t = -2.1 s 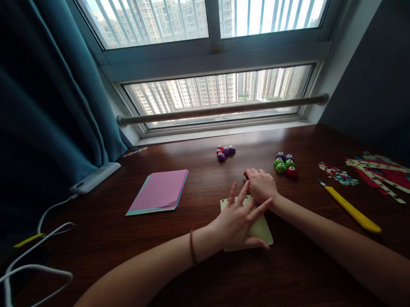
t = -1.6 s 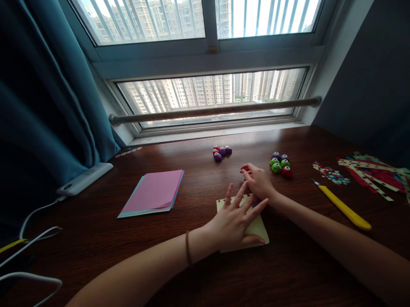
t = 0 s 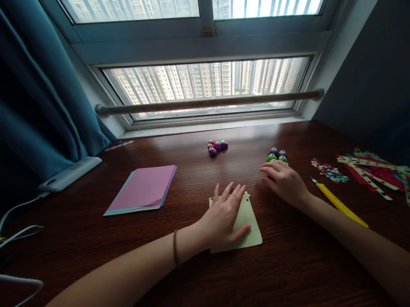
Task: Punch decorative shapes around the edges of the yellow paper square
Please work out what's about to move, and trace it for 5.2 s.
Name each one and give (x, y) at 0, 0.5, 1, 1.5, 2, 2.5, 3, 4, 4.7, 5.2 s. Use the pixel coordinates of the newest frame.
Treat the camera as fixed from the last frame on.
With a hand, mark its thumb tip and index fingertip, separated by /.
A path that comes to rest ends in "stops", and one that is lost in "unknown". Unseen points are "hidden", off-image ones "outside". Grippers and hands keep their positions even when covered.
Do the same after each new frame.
purple craft punch: (213, 153) (213, 153) (213, 153) (213, 153) (213, 153) (220, 159) (256, 188) (252, 197) (246, 202) (247, 201)
right hand: (263, 178)/(259, 172) (251, 193)/(250, 197) (309, 149)/(305, 149) (327, 143)/(316, 144) (221, 159)/(218, 153) (223, 160)/(217, 155) (257, 195)/(255, 185) (254, 203)/(250, 193) (254, 205)/(246, 188) (253, 204)/(247, 187)

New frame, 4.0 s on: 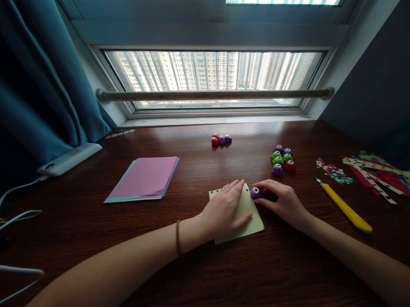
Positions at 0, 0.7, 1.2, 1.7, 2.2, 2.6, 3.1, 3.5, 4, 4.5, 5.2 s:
left hand: (251, 216)/(246, 183) (251, 217)/(246, 183) (251, 217)/(246, 183) (252, 217)/(248, 183) (250, 217)/(259, 188) (250, 218)/(258, 191) (249, 219)/(253, 190) (250, 220)/(253, 193) (249, 219)/(254, 194) (252, 218)/(258, 190) unknown
right hand: (258, 199)/(254, 188) (258, 201)/(251, 183) (257, 200)/(251, 183) (257, 200)/(251, 182) (256, 200)/(251, 180) (252, 165)/(249, 158) (225, 169)/(229, 161) (222, 170)/(225, 165) (224, 168)/(226, 165) (249, 163)/(243, 161) (256, 199)/(249, 174)

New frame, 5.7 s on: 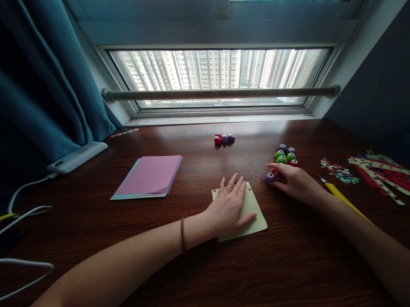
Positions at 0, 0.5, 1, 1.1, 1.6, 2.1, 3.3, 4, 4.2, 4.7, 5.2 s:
yellow paper square: (241, 212) (240, 212) (240, 213) (240, 213) (240, 214) (245, 213) (260, 250) (264, 251) (268, 254) (267, 256) (264, 256)
left hand: (258, 215)/(248, 184) (255, 213)/(248, 185) (255, 212)/(250, 190) (254, 212)/(250, 190) (254, 213)/(250, 194) (257, 206)/(241, 169) (263, 218)/(261, 216) (266, 224)/(261, 225) (267, 224)/(264, 224) (268, 227)/(263, 228) (262, 230)/(256, 230)
right hand: (272, 181)/(266, 166) (260, 192)/(256, 180) (255, 196)/(251, 193) (254, 196)/(251, 194) (255, 195)/(257, 195) (259, 196)/(259, 184) (263, 216)/(254, 187) (264, 221)/(256, 189) (268, 221)/(254, 187) (268, 223)/(254, 187) (261, 225)/(259, 189)

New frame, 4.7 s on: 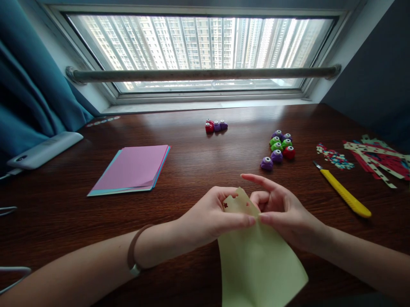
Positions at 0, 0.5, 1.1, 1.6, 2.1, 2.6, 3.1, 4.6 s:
yellow paper square: (258, 256) (254, 253) (261, 243) (259, 244) (256, 239) (254, 223) (248, 232) (258, 237)
left hand: (260, 223)/(254, 224) (254, 224)/(246, 225) (260, 213)/(251, 210) (260, 214)/(254, 209) (253, 204)/(251, 199) (245, 193)/(237, 190) (251, 203)/(246, 201) (249, 200)/(246, 202)
right hand: (260, 218)/(246, 177) (252, 219)/(251, 179) (260, 205)/(253, 173) (260, 202)/(252, 173) (265, 198)/(266, 167) (259, 198)/(260, 177) (252, 203)/(251, 187) (262, 203)/(269, 182)

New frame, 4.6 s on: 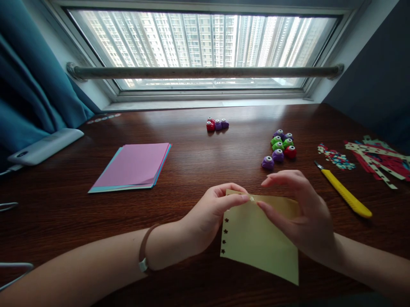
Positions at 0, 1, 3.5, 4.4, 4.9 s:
yellow paper square: (260, 235) (247, 247) (229, 199) (229, 203) (230, 204)
left hand: (251, 198)/(248, 201) (254, 205)/(249, 212) (238, 214)/(248, 196) (239, 217)/(248, 195) (243, 214)/(241, 189)
right hand: (264, 201)/(272, 180) (266, 217)/(265, 208) (342, 134)/(339, 133) unknown

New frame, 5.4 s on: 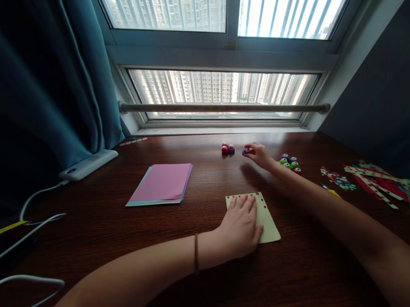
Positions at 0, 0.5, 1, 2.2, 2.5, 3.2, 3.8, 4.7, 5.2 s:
yellow paper square: (252, 218) (257, 216) (258, 215) (257, 215) hidden hidden (259, 212) stops
purple craft punch: (247, 153) (280, 199) (280, 202) (276, 205) (274, 207) stops
right hand: (243, 154)/(243, 150) (283, 205)/(276, 195) (282, 207)/(275, 198) (278, 212)/(274, 201) (278, 212)/(272, 199) (279, 212)/(271, 195) (282, 204)/(277, 186) (279, 208)/(276, 184) (278, 209)/(275, 185)

